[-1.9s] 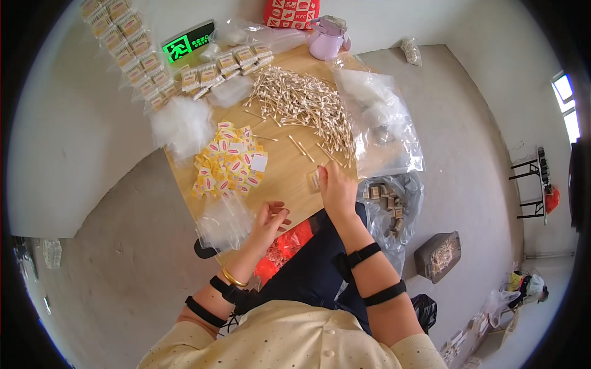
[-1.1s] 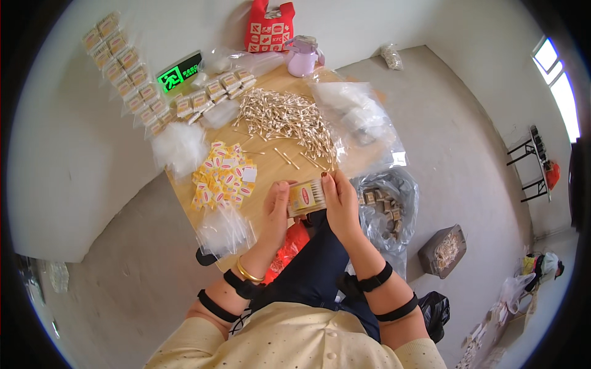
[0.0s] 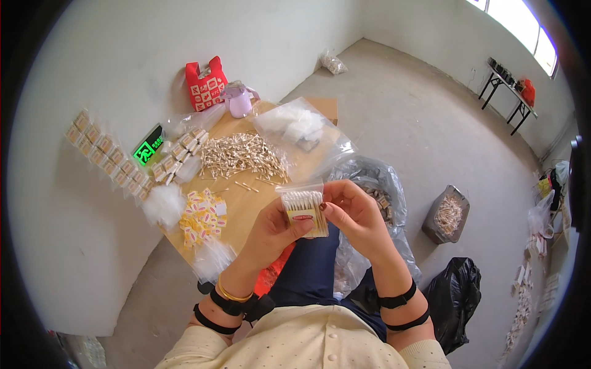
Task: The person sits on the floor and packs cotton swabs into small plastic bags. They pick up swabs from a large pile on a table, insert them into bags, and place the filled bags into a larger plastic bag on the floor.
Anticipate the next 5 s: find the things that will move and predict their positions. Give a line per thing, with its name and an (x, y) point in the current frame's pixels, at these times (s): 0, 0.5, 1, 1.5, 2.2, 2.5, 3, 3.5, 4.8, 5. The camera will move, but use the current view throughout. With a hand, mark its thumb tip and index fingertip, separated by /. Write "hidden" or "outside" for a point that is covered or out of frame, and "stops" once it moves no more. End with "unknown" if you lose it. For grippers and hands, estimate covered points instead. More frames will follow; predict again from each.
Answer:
small clear bag with yellow label: (303, 211) (314, 208) (323, 203) (321, 198) (321, 198) (317, 197) (313, 196) (311, 198) (311, 200) (305, 200)
bundle of cotton swabs: (304, 212) (314, 208) (323, 201) (321, 195) (321, 195) (317, 194) (313, 193) (311, 195) (314, 199) (308, 200)
left hand: (310, 219)/(315, 199) (307, 206)/(297, 195) (314, 218)/(309, 218) (311, 218)/(308, 220) (315, 222)/(309, 223) (306, 224)/(305, 222) (306, 220)/(304, 219) (307, 220)/(306, 217) (286, 183)/(291, 190) (283, 179)/(286, 198)
right hand: (326, 204)/(321, 195) (339, 212)/(341, 208) (323, 227)/(329, 224) (322, 229)/(327, 223) (323, 229)/(325, 223) (322, 228)/(323, 223) (320, 225)/(324, 222) (320, 222)/(321, 218) (330, 178)/(332, 182) (326, 178)/(328, 183)

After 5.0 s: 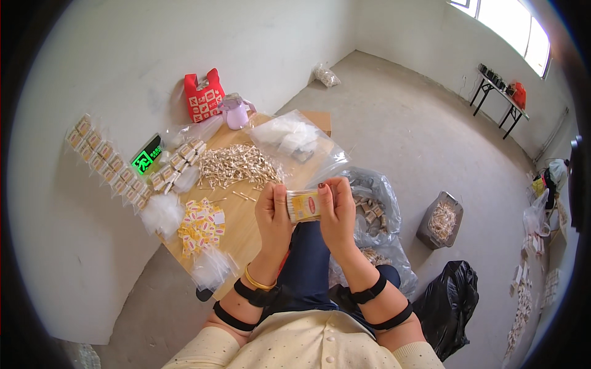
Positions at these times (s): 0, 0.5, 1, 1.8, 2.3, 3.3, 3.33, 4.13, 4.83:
small clear bag with yellow label: (303, 205) (304, 205) (305, 207) (282, 209) (230, 216) hidden hidden hidden hidden
bundle of cotton swabs: (306, 205) (307, 205) (309, 207) (299, 207) (315, 205) (388, 258) (387, 259) (381, 263) hidden
left hand: (282, 186)/(285, 203) (283, 182)/(289, 201) (290, 186)/(288, 205) (258, 191)/(264, 205) (227, 209)/(228, 213) (195, 204)/(191, 206) (190, 204)/(187, 206) (236, 277)/(212, 257) (224, 283)/(191, 255)
right hand: (322, 184)/(324, 189) (321, 187)/(320, 197) (324, 186)/(319, 193) (311, 186)/(307, 197) (325, 186)/(319, 197) (392, 250)/(393, 250) (391, 250)/(393, 250) (384, 254)/(385, 255) (252, 259)/(256, 257)

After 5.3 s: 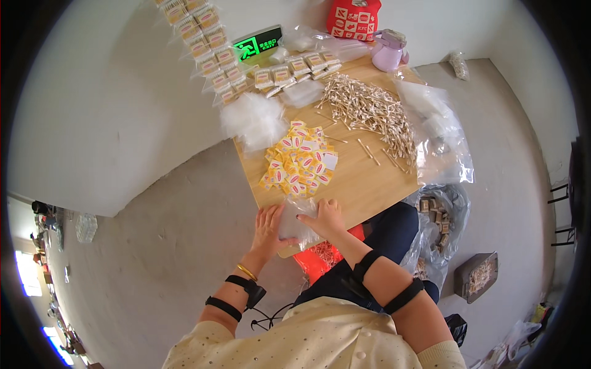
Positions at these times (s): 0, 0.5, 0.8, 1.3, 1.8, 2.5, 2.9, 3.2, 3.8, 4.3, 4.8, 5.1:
stack of small empty clear bags: (298, 221) (295, 221) (353, 202) (464, 209) (463, 224) (421, 133) (436, 125) (436, 125) hidden hidden hidden hidden
left hand: (297, 241)/(282, 204) (299, 243)/(280, 205) (290, 226)/(261, 195) (406, 208)/(412, 188) (432, 203)/(442, 175) (438, 184)/(458, 167) (439, 188)/(459, 174) (437, 196)/(452, 187) (418, 239)/(425, 234) (422, 241)/(426, 240) (456, 251)/(457, 243) (437, 225)/(437, 218)
right hand: (299, 218)/(321, 204) (296, 219)/(305, 213) (363, 201)/(360, 196) (466, 221)/(461, 210) (464, 232)/(461, 225) (431, 139)/(427, 136) (448, 146)/(442, 141) (453, 209)/(449, 203) (455, 315)/(453, 310) (453, 356)/(454, 353) (466, 286)/(465, 281) (459, 253)/(456, 249)

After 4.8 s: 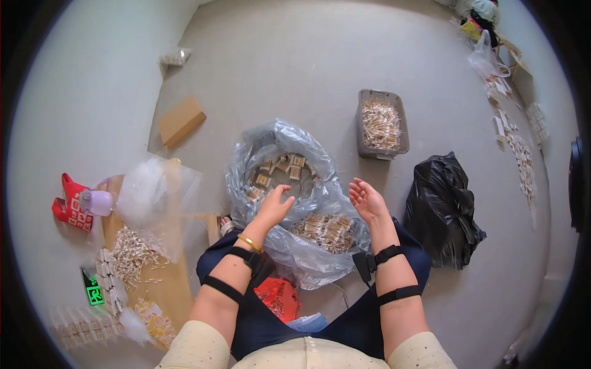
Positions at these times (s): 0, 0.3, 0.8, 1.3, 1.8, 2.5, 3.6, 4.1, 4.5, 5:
clear packet of cotton swabs: hidden hidden hidden (256, 226) (268, 227) (251, 215) (252, 220) (259, 205) (260, 195) (259, 177)
bunch of cotton swab packets: hidden hidden (301, 208) (302, 210) (305, 208) (288, 209) (278, 204) (275, 199) (276, 197) (274, 179)
left hand: (293, 199)/(289, 190) (276, 187)/(271, 181) (282, 240)/(281, 244) (257, 225)/(258, 228) (271, 227)/(264, 232) (253, 216)/(247, 217) (257, 226)/(242, 218) (262, 203)/(258, 207) (262, 193)/(268, 198) (262, 175)/(264, 179)
right hand: (361, 182)/(355, 180) (323, 165)/(319, 166) (307, 218)/(311, 219) (306, 209)/(310, 202) (302, 210)/(309, 207) (282, 212)/(292, 209) (272, 211)/(280, 205) (268, 203)/(277, 197) (270, 198)/(273, 197) (269, 178)/(276, 177)

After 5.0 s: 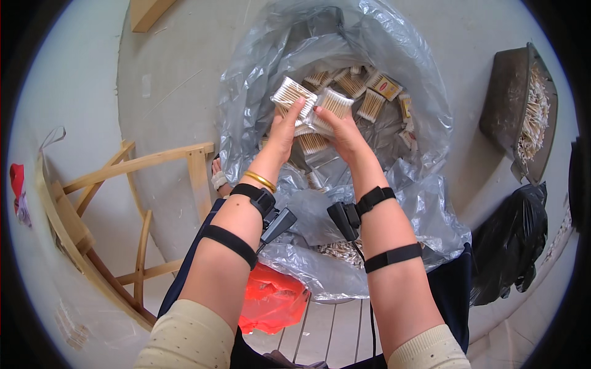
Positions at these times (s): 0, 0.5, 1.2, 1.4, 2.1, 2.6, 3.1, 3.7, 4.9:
clear packet of cotton swabs: (293, 97) (292, 107) outside hidden (109, 307) (111, 304) (154, 356) (161, 356) outside
bunch of cotton swab packets: (325, 111) (321, 126) hidden hidden (118, 327) (129, 313) stops
clear packet of cotton swabs: hidden hidden hidden hidden hidden hidden (157, 361) (169, 363) (170, 354)
left hand: (300, 98)/(301, 98) (296, 107)/(308, 112) unknown
right hand: (316, 109)/(329, 99) (312, 124)/(316, 115) outside outside (127, 313)/(119, 297) (142, 298)/(127, 278) (160, 320)/(139, 309) (170, 364)/(163, 357) outside

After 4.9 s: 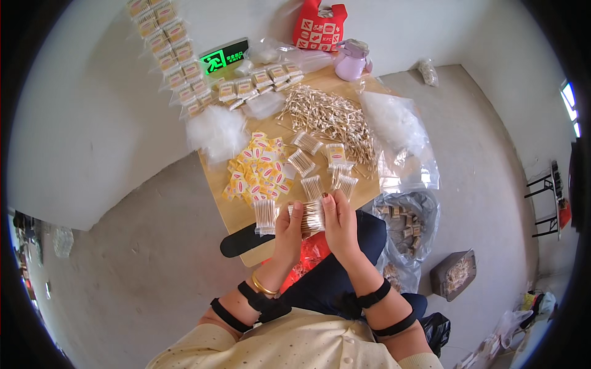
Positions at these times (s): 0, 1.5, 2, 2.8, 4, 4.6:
clear packet of cotton swabs: (310, 216) (310, 209) (351, 233) (395, 273) (434, 318) (435, 330)
left hand: (297, 201)/(308, 209) (302, 219)/(312, 220) (361, 238)/(358, 220) (401, 287)/(423, 274) (418, 315)/(442, 310) (420, 326)/(441, 320)
right hand: (327, 196)/(327, 207) (328, 189)/(327, 199) (358, 235)/(356, 217) (385, 257)/(382, 248) (431, 318)/(454, 311) (436, 331)/(456, 322)

